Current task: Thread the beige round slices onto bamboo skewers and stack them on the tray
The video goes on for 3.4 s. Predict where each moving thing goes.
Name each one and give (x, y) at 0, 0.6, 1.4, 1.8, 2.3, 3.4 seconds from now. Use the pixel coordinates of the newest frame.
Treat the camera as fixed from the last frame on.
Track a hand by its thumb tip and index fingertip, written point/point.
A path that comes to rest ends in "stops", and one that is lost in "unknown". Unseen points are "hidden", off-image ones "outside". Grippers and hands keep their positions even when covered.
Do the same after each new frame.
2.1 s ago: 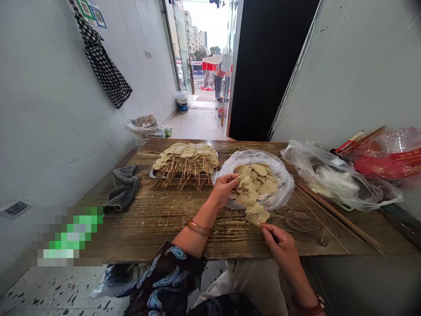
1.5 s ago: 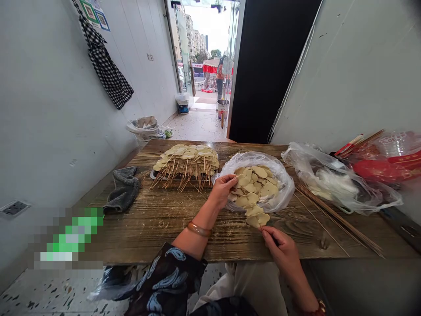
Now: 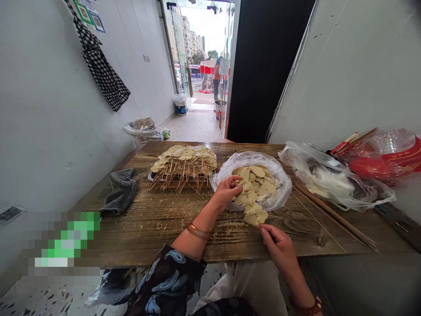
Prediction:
beige round slice: (245, 186) (247, 189) (247, 190) (250, 192) stops
left hand: (246, 188)/(244, 180) (248, 188)/(248, 188) (246, 185)/(249, 186) (249, 188)/(251, 190) (257, 198)/(256, 190) (260, 201)/(258, 189)
right hand: (263, 230)/(257, 228) (263, 230)/(256, 228) (263, 227)/(257, 226) (266, 225)/(260, 223) (263, 225)/(258, 224) (261, 221)/(256, 222)

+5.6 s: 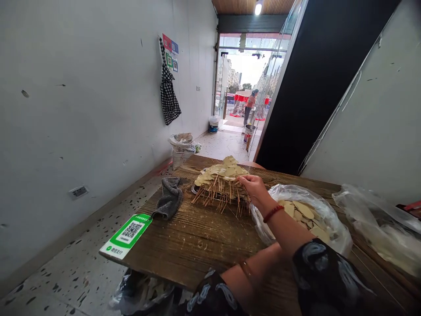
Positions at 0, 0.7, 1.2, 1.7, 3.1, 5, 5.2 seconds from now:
thin bamboo skewer: (419, 307) (419, 307) (419, 307) (392, 281) (369, 299) (358, 290) (358, 289)
right hand: (236, 175)/(237, 181) (235, 212)/(231, 212) outside/(417, 259) (377, 270)/(375, 267) (349, 256)/(337, 249) (346, 258)/(334, 250) (346, 257)/(334, 250)

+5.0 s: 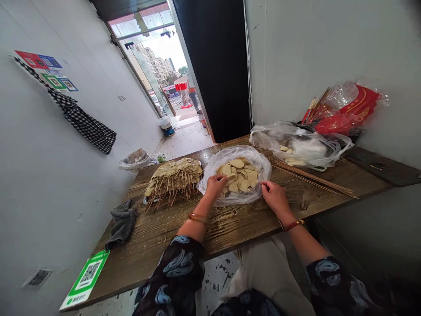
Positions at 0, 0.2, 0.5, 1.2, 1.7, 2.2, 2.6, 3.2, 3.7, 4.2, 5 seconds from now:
thin bamboo skewer: (270, 202) (269, 202) (268, 199) (246, 205) stops
beige round slice: (226, 176) (226, 177) (226, 179) (231, 182) (228, 184) (230, 184) (232, 184) (233, 187) (231, 187) (231, 188) (235, 188)
right hand: (263, 186)/(259, 185) (262, 186)/(258, 185) (262, 186)/(258, 184) (249, 213)/(243, 208) stops

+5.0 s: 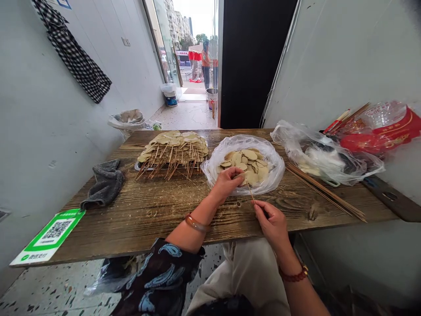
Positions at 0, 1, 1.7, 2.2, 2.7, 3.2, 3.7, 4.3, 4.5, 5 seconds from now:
thin bamboo skewer: (252, 196) (255, 199) (257, 197) (263, 194) stops
beige round slice: (249, 177) (254, 185) (258, 187) stops
left hand: (248, 178)/(246, 175) (256, 180)/(250, 189) (260, 185)/(251, 195) (236, 172)/(240, 172) (235, 175)/(238, 172) (233, 172)/(236, 173) (234, 176)/(237, 175) (234, 173)/(237, 175) (234, 172)/(237, 174) (235, 175)/(237, 174)
right hand: (257, 206)/(251, 203) (257, 205)/(252, 203) (259, 204)/(254, 201) (265, 203)/(261, 197) stops

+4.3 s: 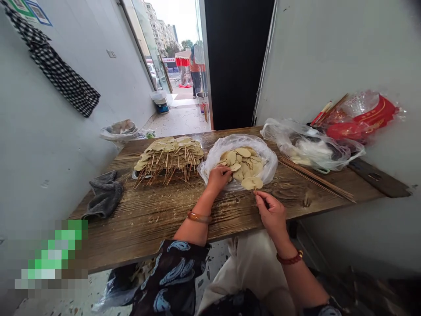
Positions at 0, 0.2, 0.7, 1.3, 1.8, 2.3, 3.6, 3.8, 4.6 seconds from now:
thin bamboo skewer: (255, 190) (254, 189) (255, 189) (255, 189) (245, 192) stops
beige round slice: (252, 183) (253, 183) (254, 182) (253, 183) (244, 189) stops
left hand: (230, 172)/(233, 173) (230, 171)/(233, 173) (231, 174)/(233, 173) (228, 166)/(227, 166) (230, 165)/(227, 164) (229, 167)/(224, 165) (227, 167)/(226, 164) (227, 167)/(227, 165) (233, 171)/(233, 169)
right hand: (258, 197)/(253, 193) (258, 196)/(253, 193) (260, 196)/(254, 192) (259, 197)/(253, 193) (252, 202)/(247, 199) stops

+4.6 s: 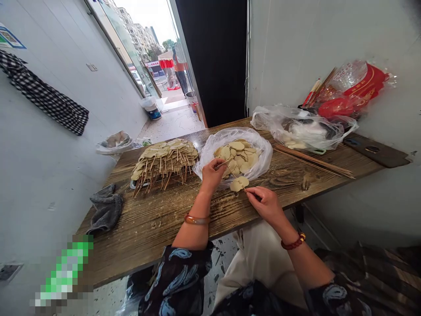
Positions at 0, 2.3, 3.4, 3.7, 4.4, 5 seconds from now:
beige round slice: (227, 162) (230, 165) (235, 169) (238, 173) stops
left hand: (227, 167)/(227, 164) (231, 166)/(226, 160) (235, 166)/(234, 172) (240, 169)/(238, 174) (240, 172)/(233, 170) (236, 167)/(241, 167)

